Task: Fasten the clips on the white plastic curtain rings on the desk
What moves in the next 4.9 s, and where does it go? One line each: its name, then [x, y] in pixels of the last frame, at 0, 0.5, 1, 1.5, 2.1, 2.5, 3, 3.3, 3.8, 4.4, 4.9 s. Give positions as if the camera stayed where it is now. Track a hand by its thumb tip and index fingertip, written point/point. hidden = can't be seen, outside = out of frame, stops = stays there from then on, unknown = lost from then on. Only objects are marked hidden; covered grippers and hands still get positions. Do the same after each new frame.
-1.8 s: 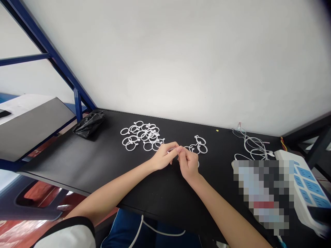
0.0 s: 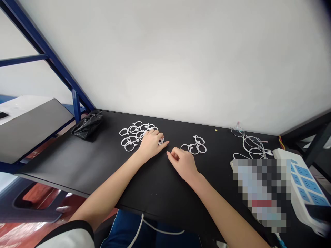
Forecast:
white plastic curtain ring with clip: hidden hidden [175, 154] [174, 155] [172, 146] [173, 146] [174, 145] [174, 145] [175, 145] [171, 147] [171, 145]
white plastic curtain ring with clip: [185, 148] [187, 144] [188, 141] stops
left hand: [168, 141]/[163, 140] [167, 140]/[163, 141] [168, 140]/[166, 143] [168, 141]/[167, 145] [172, 141]/[171, 146] [174, 141]/[171, 150] [175, 142]/[176, 148] [175, 143]/[172, 149] [175, 143]/[171, 148] [175, 142]/[171, 147] [176, 146]/[174, 149]
right hand: [169, 153]/[174, 160] [175, 155]/[167, 155] [174, 154]/[169, 155] [173, 154]/[169, 157] [174, 151]/[170, 155] [174, 150]/[170, 154] [172, 151]/[168, 156] [172, 152]/[168, 157] [173, 152]/[169, 157] [177, 147]/[175, 145] [178, 146]/[175, 145]

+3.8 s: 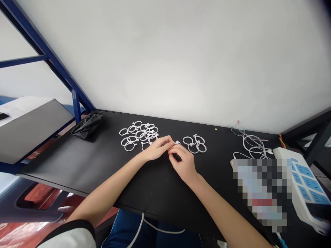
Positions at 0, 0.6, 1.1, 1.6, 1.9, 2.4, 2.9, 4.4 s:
left hand: [175, 142]/[171, 148] [174, 141]/[171, 147] [176, 145]/[174, 149] [176, 148]/[174, 147] [176, 148]/[173, 145] [175, 150]/[172, 143] [175, 150]/[172, 143] [177, 146]/[169, 151]
right hand: [172, 151]/[168, 156] [177, 147]/[175, 144] stops

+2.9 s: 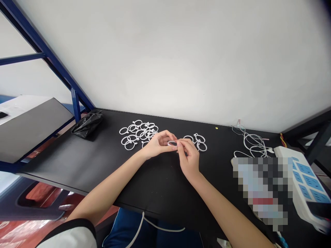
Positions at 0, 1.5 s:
left hand: [176, 149]/[172, 141] [177, 144]/[170, 150]

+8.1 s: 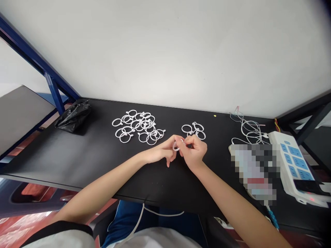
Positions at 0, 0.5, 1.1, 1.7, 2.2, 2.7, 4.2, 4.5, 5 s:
white plastic curtain ring with clip: [177, 145] [173, 150] [172, 149] [168, 142] [166, 144] [166, 145] [150, 125] [151, 125] hidden
white plastic curtain ring with clip: [187, 129] [187, 129] [187, 129] [187, 129] [187, 129] [187, 129] [175, 135] [174, 136] [172, 137]
left hand: [175, 156]/[184, 143] [177, 158]/[174, 154] [177, 157]/[175, 153] [176, 150]/[173, 148] [172, 149]/[169, 148] [171, 149]/[170, 152] [158, 124]/[153, 122] [157, 122]/[154, 123] [166, 131]/[166, 134]
right hand: [177, 139]/[186, 150] [167, 146]/[178, 155] [168, 145]/[178, 153] [171, 142]/[169, 142] [170, 143]/[168, 144] [169, 143]/[167, 146] [176, 142]/[173, 145] [174, 141]/[170, 142] [170, 142]/[169, 143]

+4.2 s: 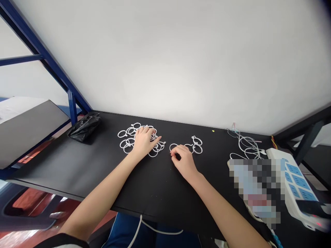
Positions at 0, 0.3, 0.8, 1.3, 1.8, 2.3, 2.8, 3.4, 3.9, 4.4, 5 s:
white plastic curtain ring with clip: [174, 148] [173, 149] [172, 149] [168, 150] [167, 152] [165, 152] [163, 151] [161, 153] [159, 155] stops
left hand: [159, 136]/[155, 135] [158, 135]/[156, 135] [166, 143]/[166, 147] [165, 147]/[165, 151] [164, 155]/[168, 152] [166, 154]/[168, 151] [164, 151]/[169, 143] [163, 152]/[163, 151] [160, 153]/[162, 152] [157, 154]/[158, 156] [155, 154]/[155, 157]
right hand: [175, 154]/[173, 158] [173, 154]/[170, 154] [170, 154]/[169, 155] [172, 155]/[165, 158] [171, 155]/[164, 157] [168, 155]/[160, 157] [167, 155]/[159, 158] [165, 158]/[161, 158] [162, 159]/[159, 155] [161, 159]/[158, 155] [160, 160]/[158, 160]

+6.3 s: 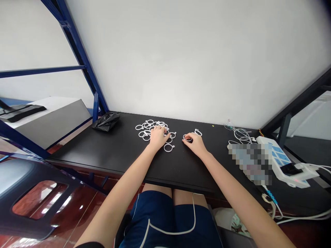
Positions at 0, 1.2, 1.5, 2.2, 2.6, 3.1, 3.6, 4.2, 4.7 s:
white plastic curtain ring with clip: hidden [192, 133] [193, 133] [193, 131] [186, 130] [181, 136] [178, 138] [180, 140] [175, 139]
left hand: [169, 134]/[165, 134] [172, 133]/[173, 135] [172, 134]/[173, 135] [180, 136]/[178, 134] [183, 138]/[180, 138] [183, 139]/[181, 142] [181, 138]/[181, 132] [183, 141]/[182, 137] [179, 137]/[174, 142]
right hand: [184, 140]/[185, 140] [195, 129]/[196, 129] [194, 129]/[195, 129] [194, 129]/[196, 128] [184, 135]/[186, 133] [178, 141]/[180, 144] [177, 141]/[178, 142] [179, 140]/[183, 144] [179, 140]/[179, 138]

